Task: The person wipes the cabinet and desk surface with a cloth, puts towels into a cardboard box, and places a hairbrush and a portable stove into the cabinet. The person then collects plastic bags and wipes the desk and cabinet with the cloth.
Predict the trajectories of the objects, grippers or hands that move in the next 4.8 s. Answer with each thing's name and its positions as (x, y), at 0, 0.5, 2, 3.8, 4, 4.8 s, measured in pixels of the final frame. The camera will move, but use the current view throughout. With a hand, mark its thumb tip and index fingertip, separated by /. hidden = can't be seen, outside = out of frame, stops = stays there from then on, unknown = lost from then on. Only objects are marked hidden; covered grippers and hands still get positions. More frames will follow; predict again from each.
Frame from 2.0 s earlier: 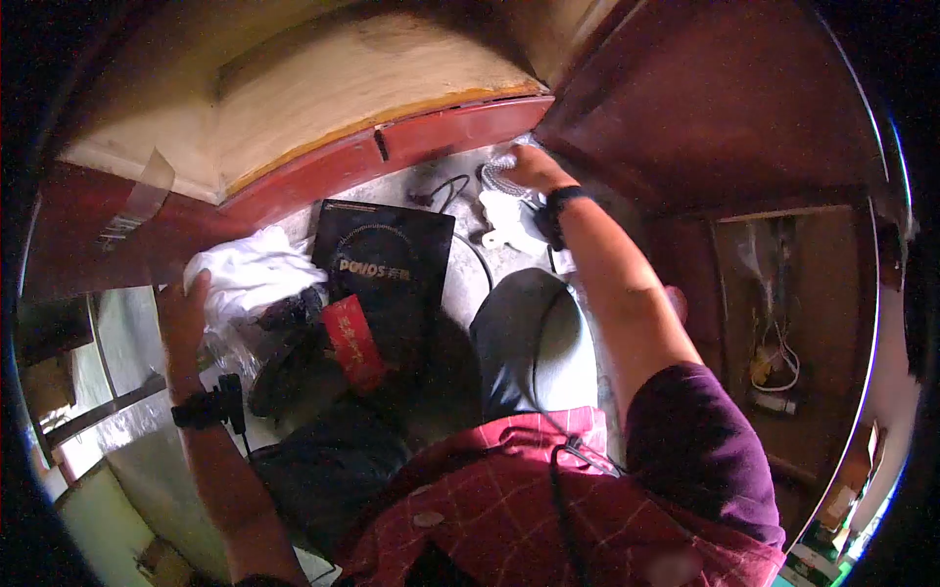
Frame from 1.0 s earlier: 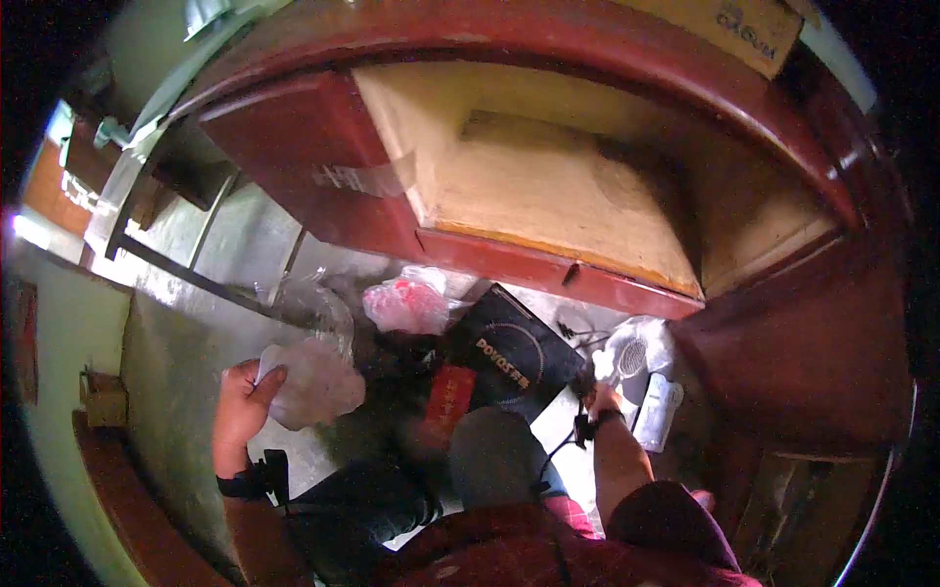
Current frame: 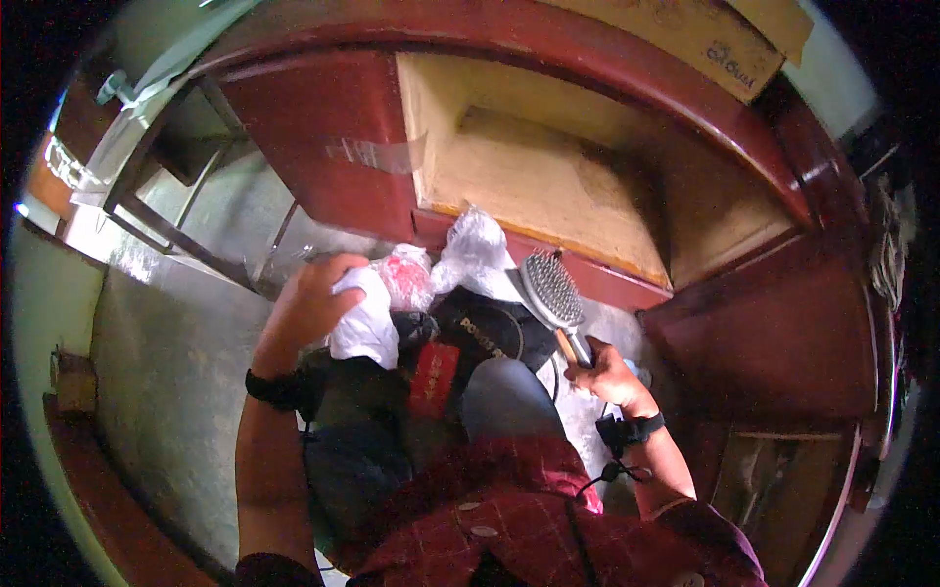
bunch of white plastic bags: (363, 316) (327, 365) (349, 338) (294, 295) (337, 275) (350, 275)
grey hairbrush with wooden-handled scraper: (555, 299) (485, 151) (471, 149) stops
black portable induction stove: (488, 338) (488, 338) (488, 338) (476, 349) (482, 348) (471, 355)
clear plastic bag: (474, 254) (474, 254) (468, 251) (315, 318) (350, 292) (367, 264)
left hand: (355, 290)/(355, 261) (298, 343)/(297, 327) (318, 306)/(323, 294) (257, 272)/(248, 270) (304, 240)/(297, 243) (328, 231)/(318, 230)
right hand: (568, 373)/(568, 351) (466, 190)/(472, 196) (506, 263)/(514, 238) (492, 404)/(499, 398) (497, 390)/(514, 403) (477, 371)/(491, 376)

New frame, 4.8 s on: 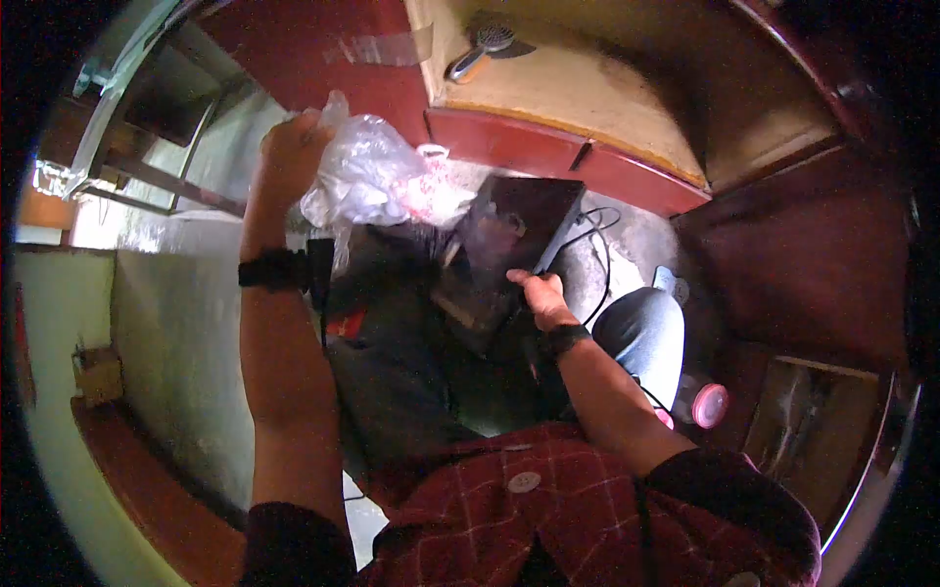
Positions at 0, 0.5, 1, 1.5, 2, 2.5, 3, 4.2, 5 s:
bunch of white plastic bags: (357, 173) (368, 167) (367, 169) (326, 219) (377, 214) (471, 197) (542, 157) (510, 141) (529, 138)
black portable induction stove: (502, 257) (541, 255) (608, 140) (623, 105) (619, 108) (628, 105) (633, 121) (619, 70) (619, 70)
black power cord with plug: (595, 227) (641, 255) (607, 290) (621, 236) (620, 245) (616, 246) (607, 232) (706, 218) (694, 208)
clear plastic bag: (374, 154) hidden hidden hidden hidden hidden (596, 137) (562, 117) (581, 141)
left hand: (326, 129)/(315, 132) (328, 130)/(318, 134) (322, 134)/(311, 139) (280, 216)/(271, 216) (315, 199)/(304, 193) (442, 153)/(426, 152) (488, 120)/(461, 124) (460, 101)/(451, 97) (498, 94)/(491, 89)
right hand: (510, 273)/(525, 280) (592, 293)/(583, 296) (674, 167)/(659, 168) (689, 121)/(681, 131) (684, 137)/(687, 139) (685, 156)/(684, 162) (683, 175)/(663, 182) (590, 95)/(585, 111) (716, 197)/(704, 208)

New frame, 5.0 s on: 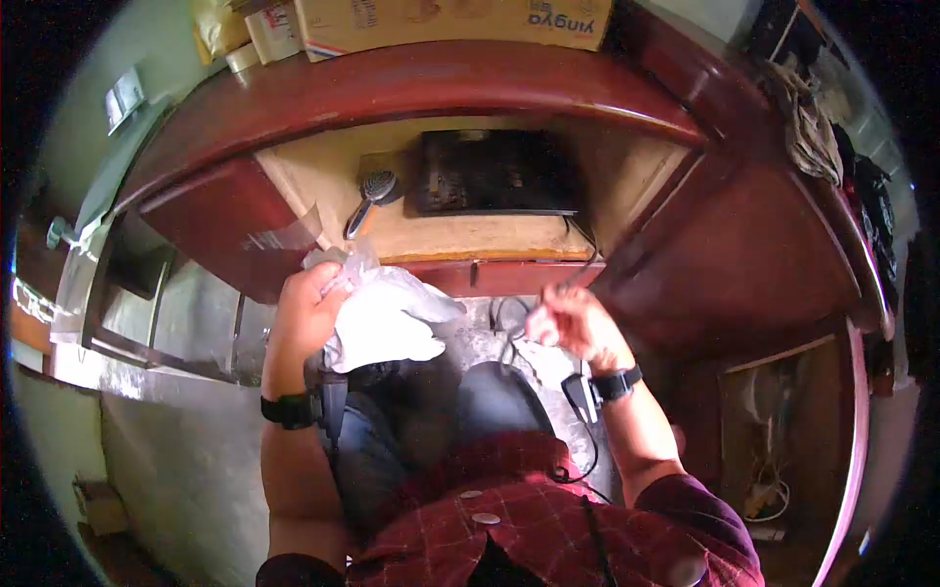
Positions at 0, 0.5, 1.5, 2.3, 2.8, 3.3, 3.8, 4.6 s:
bunch of white plastic bags: (379, 311) (337, 322) (309, 356) (350, 332) (326, 342) (312, 361) (387, 345) (363, 316)
black power cord with plug: (536, 308) (547, 228) (424, 336) (405, 205) (356, 183) (361, 208) stops
clear plastic bag: (419, 298) (362, 293) hidden hidden hidden hidden hidden hidden
left hand: (347, 287)/(344, 281) (309, 297)/(305, 294) (260, 353)/(261, 359) (314, 327)/(305, 342) (295, 361)/(293, 357) (284, 347)/(279, 350) (377, 338)/(352, 291) (333, 289)/(322, 285)
right hand: (551, 292)/(542, 307) (516, 138)/(509, 125) (450, 338)/(459, 322) (431, 195)/(431, 203) (376, 182)/(383, 190) (375, 226)/(379, 218) (363, 325)/(354, 295) (543, 373)/(550, 366)

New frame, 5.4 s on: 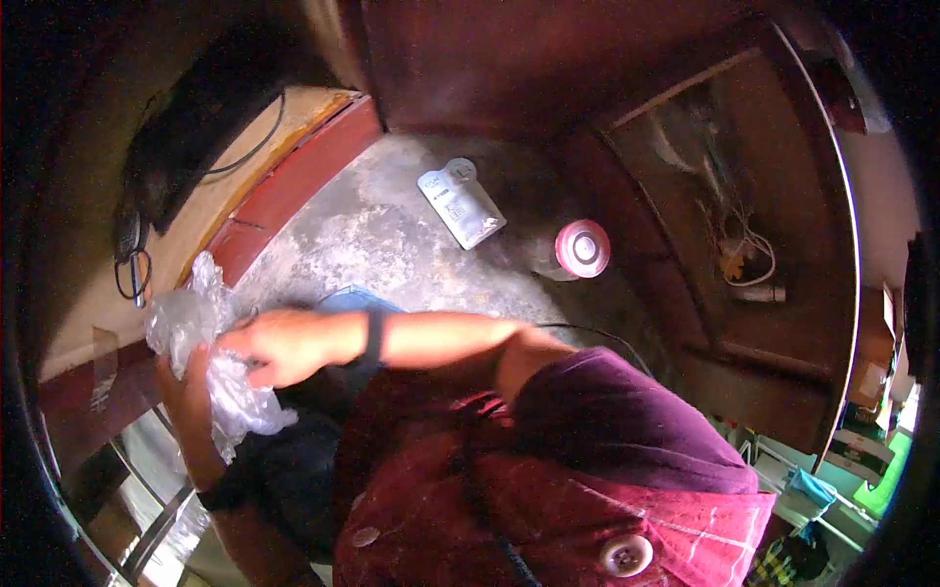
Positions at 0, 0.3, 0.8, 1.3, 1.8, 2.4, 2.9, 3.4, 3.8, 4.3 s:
bunch of white plastic bags: (217, 360) (204, 361) (161, 378) (148, 444) (151, 483) (146, 486) (144, 477) (153, 449) (152, 449) (165, 430)
clear jar with pink lid: (567, 251) (567, 251) (552, 253) (322, 277) (118, 341) (92, 315) (108, 212) (206, 59) (222, 58) (223, 56)
left hand: (198, 346)/(175, 337) (195, 363)/(177, 352) (153, 375)/(127, 354) (137, 445)/(121, 429) (149, 489)/(131, 479) (149, 494)/(133, 488) (145, 486)/(134, 478) (154, 461)/(137, 457) (153, 461)/(140, 451) (166, 446)/(152, 441)
right hand: (256, 383)/(216, 354) (536, 229)/(550, 181) (559, 249)/(574, 211) (371, 266)/(332, 199) (124, 315)/(87, 282) (92, 318)/(85, 303) (90, 182)/(98, 166) (176, 40)/(189, 20) (188, 38)/(194, 12) (219, 92)/(230, 66)

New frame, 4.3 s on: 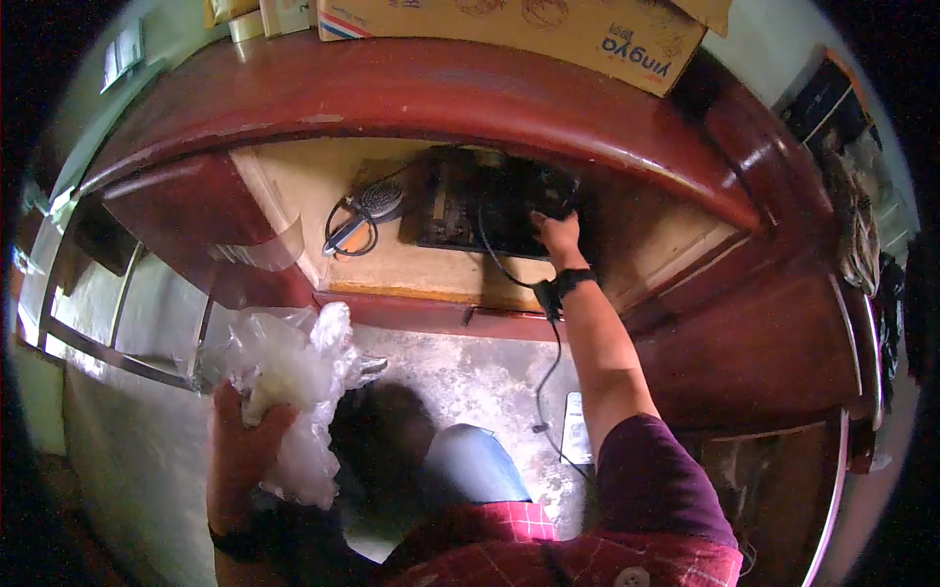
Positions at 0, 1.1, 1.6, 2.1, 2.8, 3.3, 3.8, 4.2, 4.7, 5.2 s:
bunch of white plastic bags: (291, 393) (287, 378) (317, 405) (306, 397) (325, 406) (318, 408) (302, 410) (248, 430) (162, 460) (171, 471)
flat white printed packet: (579, 427) (579, 427) (580, 426) (570, 404) (570, 321) (569, 235) (578, 236) stops
left hand: (281, 408)/(258, 377) (259, 384)/(227, 349) (310, 415)/(265, 380) (298, 406)/(251, 370) (319, 413)/(299, 376) (300, 423)/(273, 387) (293, 433)/(266, 392) (229, 443)/(199, 420) (137, 460)/(128, 448) (146, 478)/(135, 464)
right hand: (544, 210)/(563, 200) (584, 470)/(595, 461) (571, 444)/(597, 443) (575, 433)/(573, 427) (594, 343)/(588, 343) (596, 250)/(594, 258) (591, 265)/(578, 275) (509, 331)/(507, 342) (356, 394)/(348, 348) (331, 392)/(324, 371)

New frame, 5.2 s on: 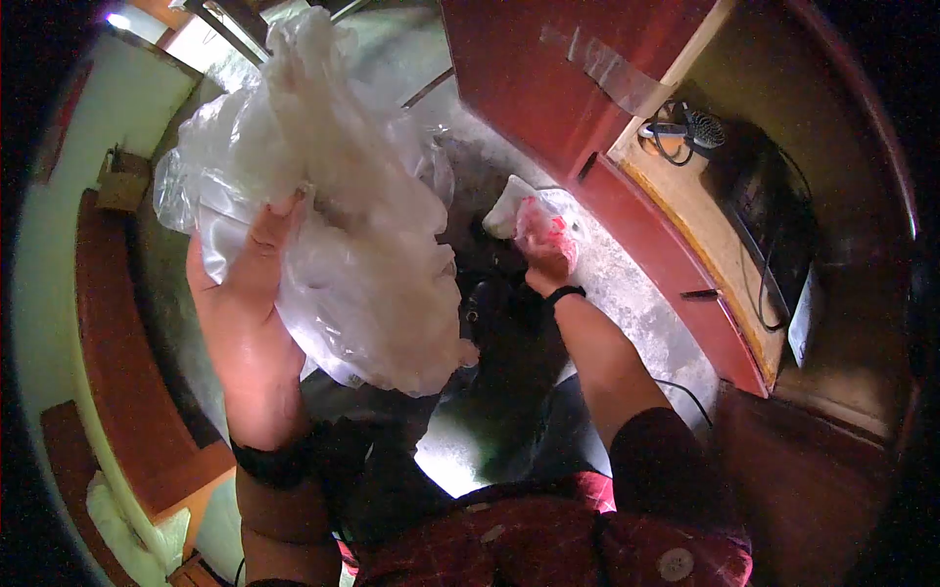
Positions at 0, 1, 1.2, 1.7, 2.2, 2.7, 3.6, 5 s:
bunch of white plastic bags: (338, 220) (300, 208) (294, 218) (301, 219) (520, 196) (715, 331) (729, 330) (750, 228)
red-and-white plastic bag: (545, 230) (348, 156) (358, 158) (371, 156) (620, 139) (788, 201) (780, 207) (773, 163)
black plastic bag: (507, 264) (323, 200) (333, 227) (342, 227) (577, 217) hidden hidden hidden
small white cloth: (507, 208) (507, 208) (509, 208) (516, 236) (641, 320) (781, 307) (806, 313) hidden
left hand: (277, 205)/(265, 173) (280, 225)/(268, 186) (288, 248)/(270, 206) (297, 249)/(283, 203) (527, 206)/(510, 154) (781, 284)/(775, 236) (798, 252)/(780, 235) (733, 232)/(744, 153)
right hand: (523, 249)/(531, 226) (539, 184)/(527, 159) (531, 201)/(543, 208) (526, 242)/(520, 232) (637, 271)/(618, 229) (750, 328)/(761, 287) (770, 361)/(801, 311) unknown

